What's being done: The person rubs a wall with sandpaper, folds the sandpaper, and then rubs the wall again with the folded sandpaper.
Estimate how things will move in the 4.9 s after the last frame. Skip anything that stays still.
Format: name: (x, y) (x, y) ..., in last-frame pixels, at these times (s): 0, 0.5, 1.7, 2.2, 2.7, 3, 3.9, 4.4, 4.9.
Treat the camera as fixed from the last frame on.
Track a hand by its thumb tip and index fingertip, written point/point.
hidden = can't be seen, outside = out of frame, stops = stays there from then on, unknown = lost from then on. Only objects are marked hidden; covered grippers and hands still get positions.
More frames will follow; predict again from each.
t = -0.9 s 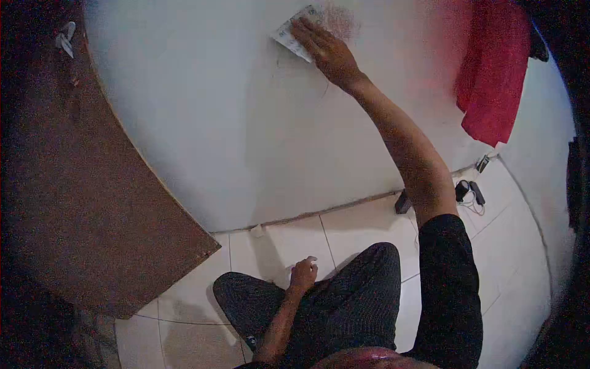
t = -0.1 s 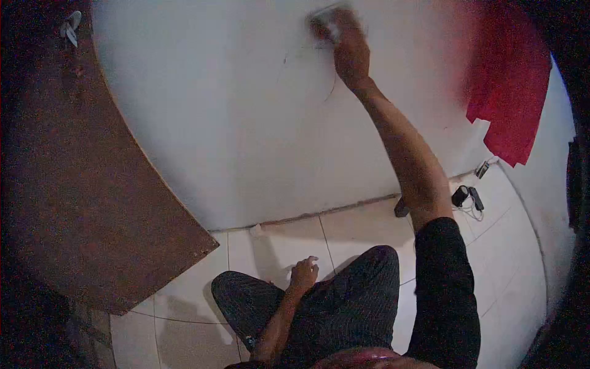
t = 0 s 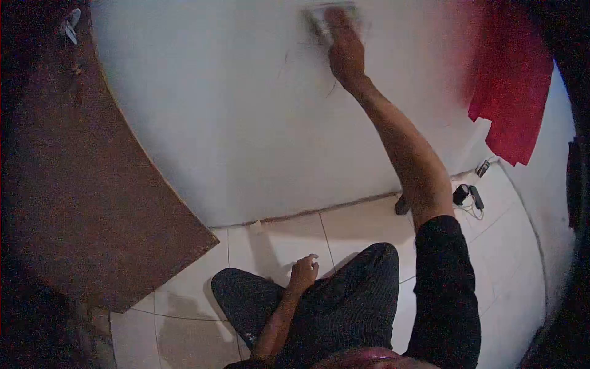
sandpaper sheet, reddish with printed white back: (330, 23) (330, 24) (275, 140) (315, 254) (315, 255) (312, 257) (308, 255) (322, 266) (323, 267)
left hand: (316, 263)/(315, 256) (317, 263)/(315, 255) (310, 257)/(310, 251) (304, 243)/(306, 240) (305, 246)/(304, 245) (306, 247)/(302, 248) (303, 245)/(303, 240) (323, 254)/(323, 255) (322, 251)/(321, 255)
right hand: (333, 37)/(320, 17) (338, 41)/(324, 17) (287, 146)/(270, 130) (319, 250)/(320, 244) (327, 248)/(327, 243) (323, 253)/(326, 252) (314, 268)/(313, 254) (324, 254)/(322, 244) (324, 252)/(322, 246)

